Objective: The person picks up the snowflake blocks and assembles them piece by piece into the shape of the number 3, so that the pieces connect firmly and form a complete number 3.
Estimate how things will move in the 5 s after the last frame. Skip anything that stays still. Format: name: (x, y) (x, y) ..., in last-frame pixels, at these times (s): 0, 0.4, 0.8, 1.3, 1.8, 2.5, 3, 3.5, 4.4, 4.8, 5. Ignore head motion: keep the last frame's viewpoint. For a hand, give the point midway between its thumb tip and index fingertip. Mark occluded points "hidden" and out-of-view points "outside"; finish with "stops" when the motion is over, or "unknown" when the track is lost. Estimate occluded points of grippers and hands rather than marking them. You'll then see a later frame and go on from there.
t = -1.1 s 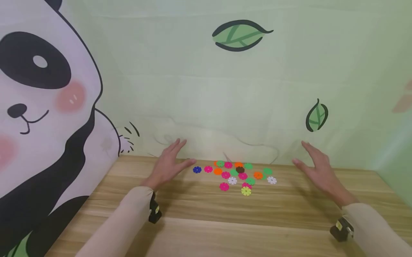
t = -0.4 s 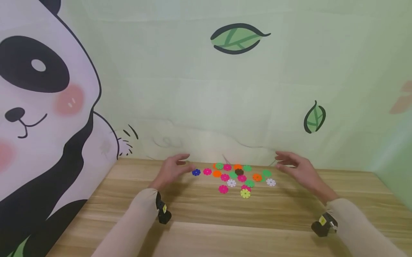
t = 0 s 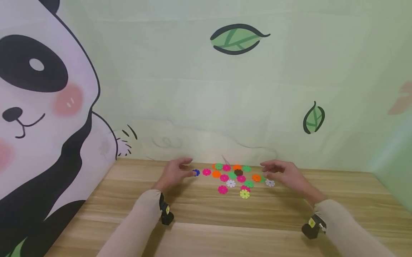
blue snowflake block: (196, 173) (196, 173) (195, 172) (196, 174) (195, 175) (195, 177) (208, 178) (219, 180) (225, 186) stops
pink snowflake block: (245, 188) (245, 188) (245, 188) (245, 188) (243, 188) (245, 187) (246, 176) (242, 177) (235, 186) stops
left hand: (193, 163) (194, 167) (195, 168) (196, 170) (195, 173) (194, 172) (205, 173) (214, 174) (220, 179) stops
right hand: (256, 166) (246, 174) (241, 181) (241, 179) (237, 184) (240, 183) (241, 175) (239, 175) (233, 182) stops

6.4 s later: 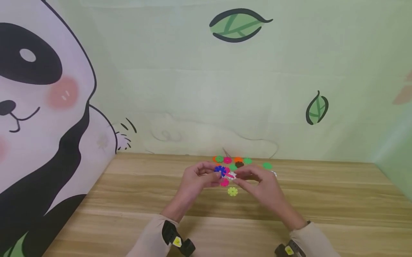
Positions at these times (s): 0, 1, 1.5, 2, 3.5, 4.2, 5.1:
blue snowflake block: (220, 171) (220, 175) (221, 177) (223, 180) (224, 183) (223, 182) (220, 181)
pink snowflake block: (230, 176) (221, 185) (223, 187) (221, 190) (221, 193) (227, 191) (225, 189)
yellow snowflake block: (232, 191) (232, 190) (234, 190) (232, 178) (228, 176) (224, 172) (221, 171)
right hand: (229, 174) (226, 186) (230, 183) (231, 174) (227, 173) (228, 165) (228, 173)

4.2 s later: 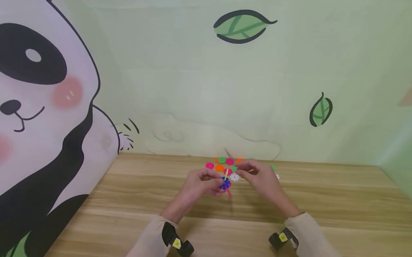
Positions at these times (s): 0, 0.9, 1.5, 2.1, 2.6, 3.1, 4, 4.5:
blue snowflake block: (225, 183) (223, 182) (222, 184) (224, 187) (222, 186) (220, 187) (222, 189) (220, 193)
pink snowflake block: (229, 193) (228, 190) (228, 192) (227, 195) (223, 195) (217, 194) (226, 197) (226, 201)
yellow snowflake block: (227, 173) (223, 173) (224, 174) (226, 177) (225, 178) (223, 180) (225, 181) (221, 185)
white snowflake block: (234, 177) (234, 177) (234, 168) (233, 168) (233, 171) (230, 173) (227, 173) (223, 177)
right hand: (231, 167) (231, 174) (234, 164) (231, 161) (230, 164) (228, 168) (226, 168) (223, 171)

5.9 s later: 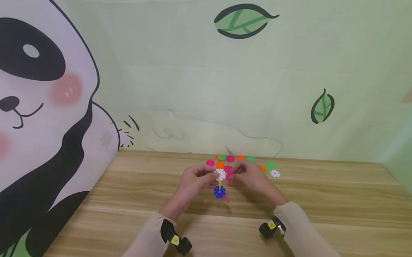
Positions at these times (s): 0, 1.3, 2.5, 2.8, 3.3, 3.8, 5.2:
blue snowflake block: (220, 192) (219, 196) (230, 199) (230, 196) (228, 195) (227, 195) (224, 199)
pink snowflake block: (227, 200) (226, 205) (239, 202) (240, 199) (237, 198) (237, 199) (233, 204)
yellow snowflake block: (220, 183) (220, 186) (226, 192) (225, 190) (225, 190) stops
white snowflake block: (221, 175) (222, 177) (222, 183) stops
pink snowflake block: (230, 178) (228, 171) (224, 175) stops
pink snowflake block: hidden hidden hidden hidden (244, 169) (244, 168) (232, 166)
right hand: (227, 171) (228, 168) (221, 168) (233, 160) (240, 164) (240, 166) (230, 158)

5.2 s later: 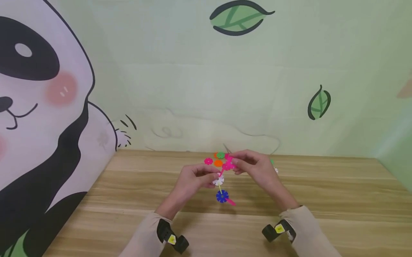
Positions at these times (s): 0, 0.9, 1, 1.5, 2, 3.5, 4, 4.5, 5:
blue snowflake block: (222, 196) (219, 198) (219, 198) (218, 198) (213, 197) (223, 198) stops
pink snowflake block: (231, 202) (227, 205) (226, 205) (225, 205) (219, 206) (232, 202) (231, 199) stops
pink snowflake block: (221, 172) (222, 174) (222, 174) (221, 174) (219, 174) (217, 179) (214, 176) stops
pink snowflake block: (230, 164) (228, 165) (228, 165) (227, 166) (225, 167) (219, 170) (216, 168) stops
right hand: (228, 156) (227, 158) (227, 158) (224, 161) (223, 162) (219, 164) (230, 155) (223, 161) (223, 165)

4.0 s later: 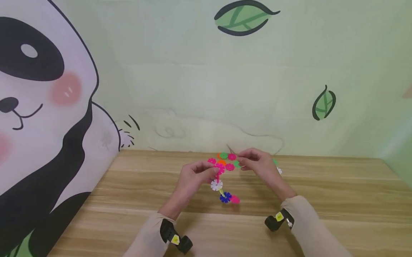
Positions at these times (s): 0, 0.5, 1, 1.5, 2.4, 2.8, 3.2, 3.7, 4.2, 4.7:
blue snowflake block: (225, 197) (225, 197) (225, 197) (225, 199) (229, 204) (227, 207) (229, 207) (229, 207) (238, 205) (242, 198)
pink snowflake block: (235, 200) (235, 199) (235, 199) (235, 201) (240, 207) (238, 210) (241, 210) (240, 209) (248, 206) (251, 198)
yellow snowflake block: (221, 192) (221, 192) (221, 192) (221, 194) (224, 197) (222, 199) (223, 200) (223, 200) (231, 200) (236, 196)
white snowflake block: (216, 184) (216, 184) (216, 184) (215, 186) (218, 188) (217, 190) (217, 191) (217, 191) (224, 192) (227, 192)
pink snowflake block: (218, 177) (217, 177) (217, 177) (217, 179) (218, 181) (218, 181) (217, 182) (217, 182) (224, 185) (226, 186)
pink snowflake block: (220, 168) (219, 168) (219, 169) (218, 170) (220, 171) (220, 172) (220, 173) (219, 173) (223, 176) (224, 179)
right hand: (233, 155) (226, 161) (226, 165) (228, 164) (227, 159) (225, 160) (224, 162) stops

